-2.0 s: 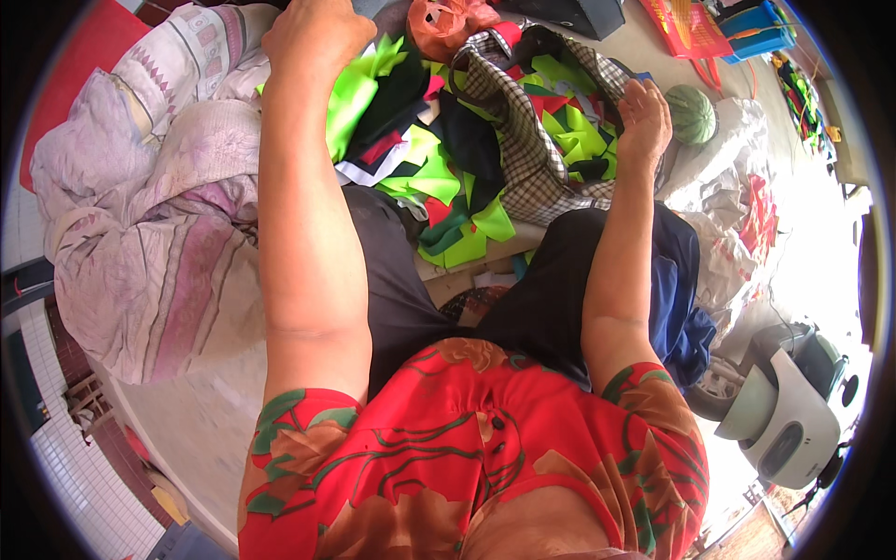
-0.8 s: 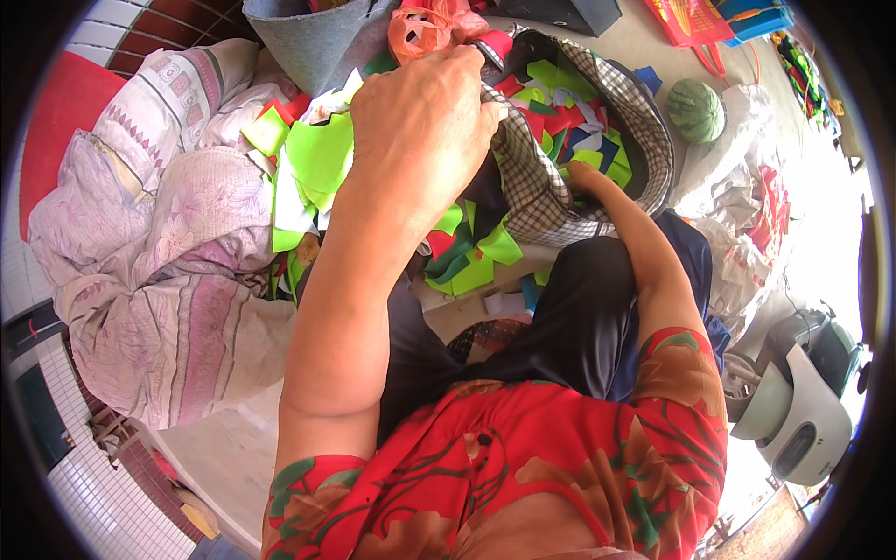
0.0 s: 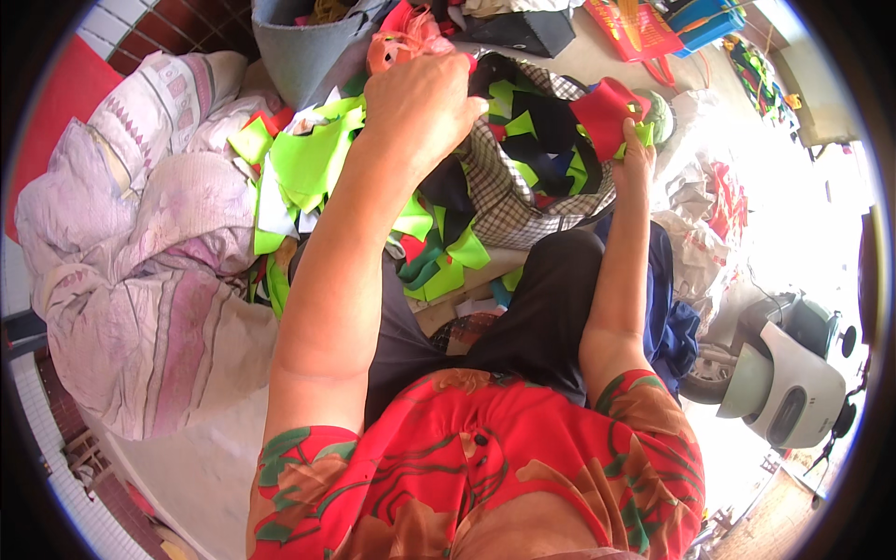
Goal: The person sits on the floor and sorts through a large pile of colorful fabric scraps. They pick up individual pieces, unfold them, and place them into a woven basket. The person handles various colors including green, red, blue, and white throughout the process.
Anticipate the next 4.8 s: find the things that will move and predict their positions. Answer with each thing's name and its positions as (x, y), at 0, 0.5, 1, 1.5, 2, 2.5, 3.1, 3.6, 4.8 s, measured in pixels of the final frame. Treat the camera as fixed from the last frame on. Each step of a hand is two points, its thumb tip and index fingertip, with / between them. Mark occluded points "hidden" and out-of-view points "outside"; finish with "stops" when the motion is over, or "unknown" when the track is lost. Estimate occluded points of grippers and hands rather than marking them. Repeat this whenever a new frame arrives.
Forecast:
bunch of red, lime and navy fabric scraps: (605, 120) (574, 79) (460, 58) (428, 75) (386, 88) (318, 96) (295, 149) stops
bunch of navy, lime and green fabric scraps: hidden hidden hidden hidden hidden hidden hidden (545, 168) (531, 137)
left hand: (477, 105)/(458, 80) (600, 122)/(566, 77) (463, 28)/(458, 8) outside/(405, 16) (321, 7)/(314, 15) (312, 79)/(278, 51) (469, 113)/(455, 88) (473, 127)/(461, 98) (554, 139)/(514, 64)
right hand: (628, 119)/(626, 116) (583, 98)/(592, 82) (592, 110)/(593, 73) (518, 123)/(501, 124) (528, 119)/(511, 115) (587, 117)/(579, 115) (526, 141)/(540, 127) (491, 189)/(504, 170) (589, 113)/(550, 77)

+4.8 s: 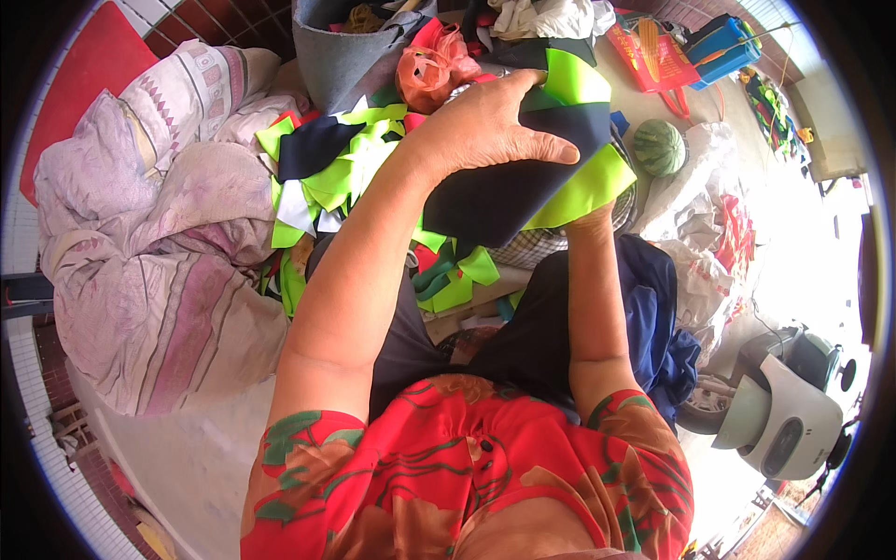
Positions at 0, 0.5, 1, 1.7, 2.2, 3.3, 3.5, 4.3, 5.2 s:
bunch of navy, lime and green fabric scraps: (549, 157) (530, 134) (519, 117) (537, 120) (559, 118) (542, 129) (547, 142) (531, 134) (523, 138)
left hand: (570, 159)/(538, 88) (542, 103)/(532, 82) (520, 71)/(509, 59) (545, 104)/(540, 80) (553, 145)/(562, 91) (537, 103)/(522, 91) (561, 135)/(546, 120) (515, 112)/(504, 108) (521, 100)/(509, 101)
right hand: (604, 138)/(571, 102) (575, 124)/(592, 102) (568, 103)/(554, 97) (576, 122)/(588, 132) (600, 134)/(561, 108) (608, 131)/(608, 115) (592, 128)/(594, 111) (576, 134)/(578, 116) (518, 150)/(538, 117)

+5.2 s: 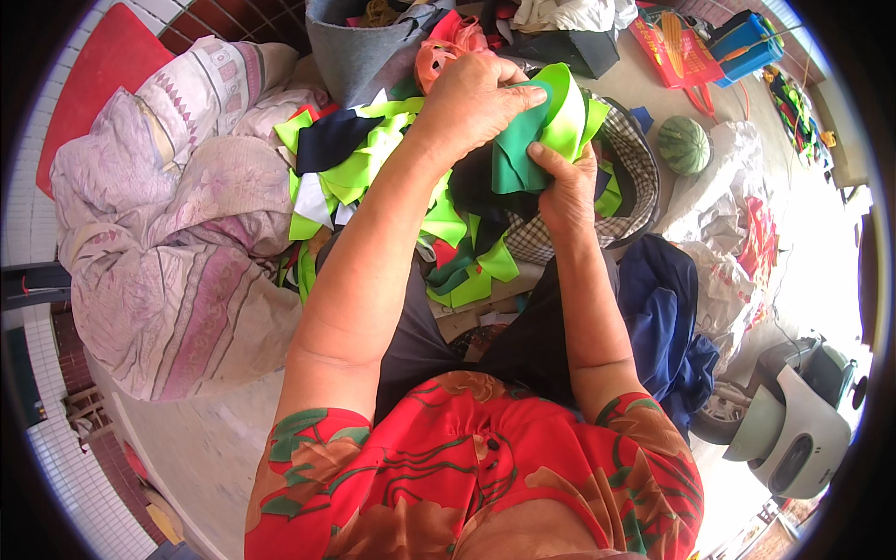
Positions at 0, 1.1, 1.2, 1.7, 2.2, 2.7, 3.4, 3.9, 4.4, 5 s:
bunch of navy, lime and green fabric scraps: (543, 133) (333, 157) stops
bunch of blue and green fabric scraps: hidden hidden (584, 196) (586, 188) (580, 187) (574, 162) (648, 105) (604, 93) (551, 74) (528, 69)
dark navy fabric scrap: hidden hidden hidden hidden hidden (568, 197) (605, 150) (524, 201) (469, 283) (469, 283)
left hand: (536, 94)/(525, 95) (539, 50)/(526, 56) (551, 54)/(538, 59) (545, 83)/(537, 81) (545, 97)/(537, 93) (545, 82)/(539, 79) (568, 123)/(552, 93) (624, 128)/(613, 101) (557, 56)/(551, 48) (510, 24)/(526, 20)
right hand: (534, 146)/(555, 112) (553, 158)/(554, 149) (591, 186)/(600, 174) (588, 195)/(625, 178) (570, 203)/(575, 199) (577, 180)/(587, 163) (665, 119)/(671, 103) (588, 114)/(612, 86) (646, 111)/(630, 90) (631, 114)/(634, 93)

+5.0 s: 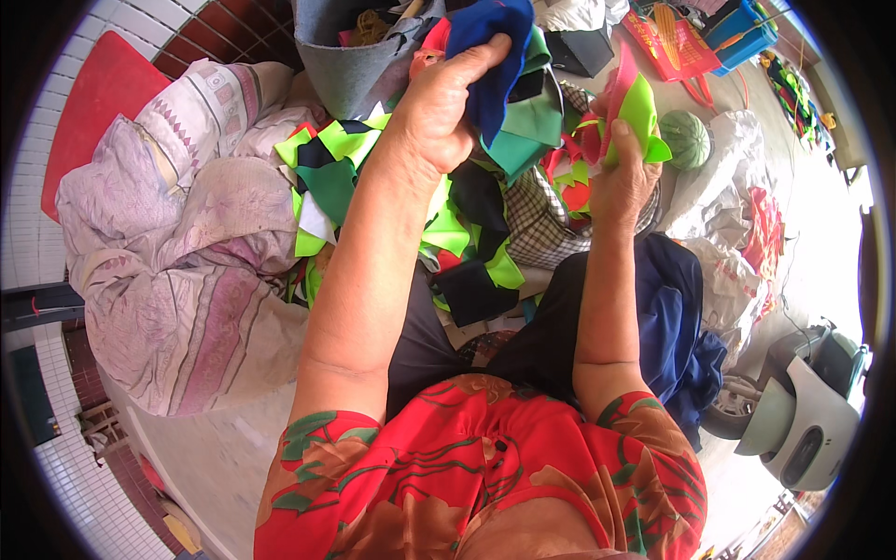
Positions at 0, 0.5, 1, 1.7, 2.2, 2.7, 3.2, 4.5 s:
bunch of blue and green fabric scraps: (515, 81) (554, 117) (544, 102) (567, 114) (529, 109) (487, 105) (336, 191) (336, 191)
bunch of red, white and lime fabric scraps: hidden hidden hidden hidden hidden hidden (519, 166) (552, 142)
left hand: (491, 39)/(508, 33) (543, 70)/(559, 81) (543, 74)/(539, 63) (576, 135)/(567, 115) (503, 81)/(496, 59) (425, 18)/(420, 12) (427, 23)/(428, 15) (514, 77)/(517, 67)
right hand: (621, 120)/(624, 98) (614, 126)/(606, 97) (580, 139)/(585, 115) (555, 134)/(565, 108) (549, 125)/(530, 113) (470, 100)/(446, 93) (413, 197)/(413, 183) (562, 170)/(562, 160)

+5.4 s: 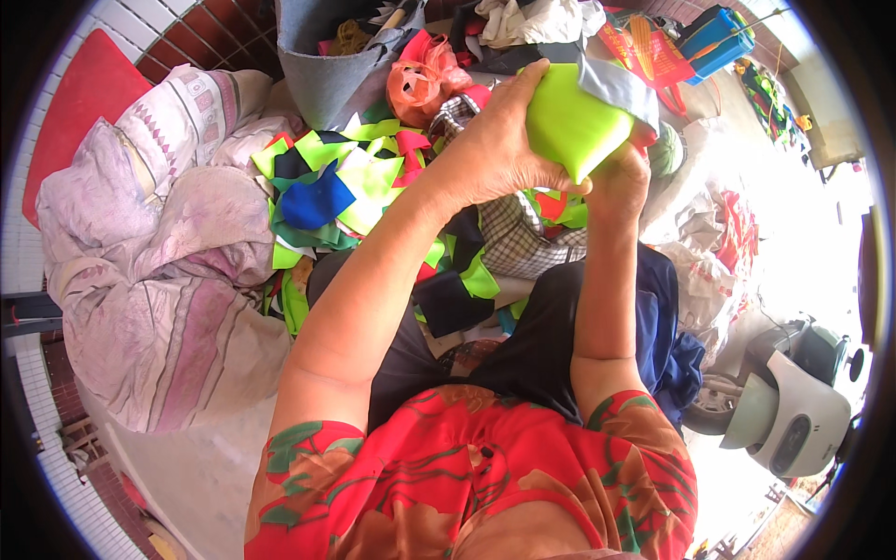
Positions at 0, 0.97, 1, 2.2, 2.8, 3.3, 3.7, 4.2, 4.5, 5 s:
bunch of red, white and lime fabric scraps: (588, 115) (484, 83) (479, 80) (514, 129) (509, 114) (522, 143) (517, 131) (524, 133) (517, 145) (528, 122)
left hand: (587, 183)/(557, 73) (461, 40)/(468, 37) (453, 37)/(461, 34) (506, 80)/(503, 71) (487, 72)/(482, 63) (545, 146)/(530, 114) (509, 103)/(507, 86) (516, 86)/(512, 78) (536, 89)/(530, 86) (501, 74)/(496, 65)
right hand: (608, 139)/(608, 101) (486, 184)/(484, 153) (494, 176)/(489, 149) (539, 139)/(554, 108) (588, 123)/(558, 107) (552, 143)/(545, 118) (570, 130)/(554, 107) (592, 140)/(562, 113) (503, 167)/(532, 125) (611, 142)/(569, 114)

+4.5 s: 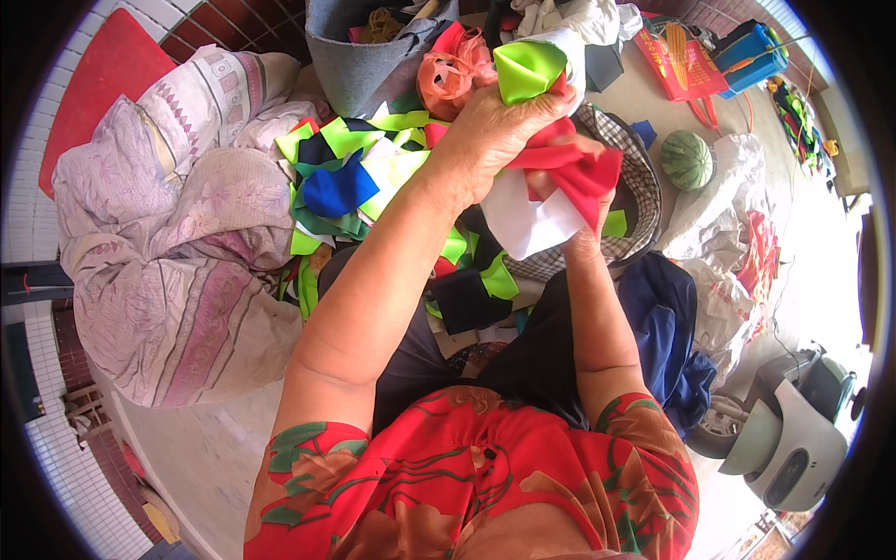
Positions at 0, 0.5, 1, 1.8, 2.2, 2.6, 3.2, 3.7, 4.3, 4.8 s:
bunch of red, white and lime fabric scraps: (550, 154) (563, 129) (577, 166) (337, 173) (325, 202) stops
bunch of lime and red fabric scraps: hidden hidden hidden hidden (570, 177) (570, 177) (570, 161) (577, 166) (602, 159) (586, 125)
left hand: (572, 94)/(565, 89) (537, 75)/(531, 65) (572, 148)/(562, 133) (614, 144)/(612, 105) (537, 76)/(531, 62) (544, 79)/(543, 64) (527, 86)/(532, 71) (545, 82)/(549, 75) (555, 97)/(555, 92) (589, 114)/(593, 88)
right hand: (532, 172)/(565, 130) (644, 155)/(602, 121) (566, 163)/(554, 123) (358, 187)/(369, 145) (483, 176)/(481, 168) (569, 226)/(587, 186) (551, 220)/(548, 215) (612, 185)/(617, 165) (643, 146)/(639, 134) (624, 156)/(619, 106)

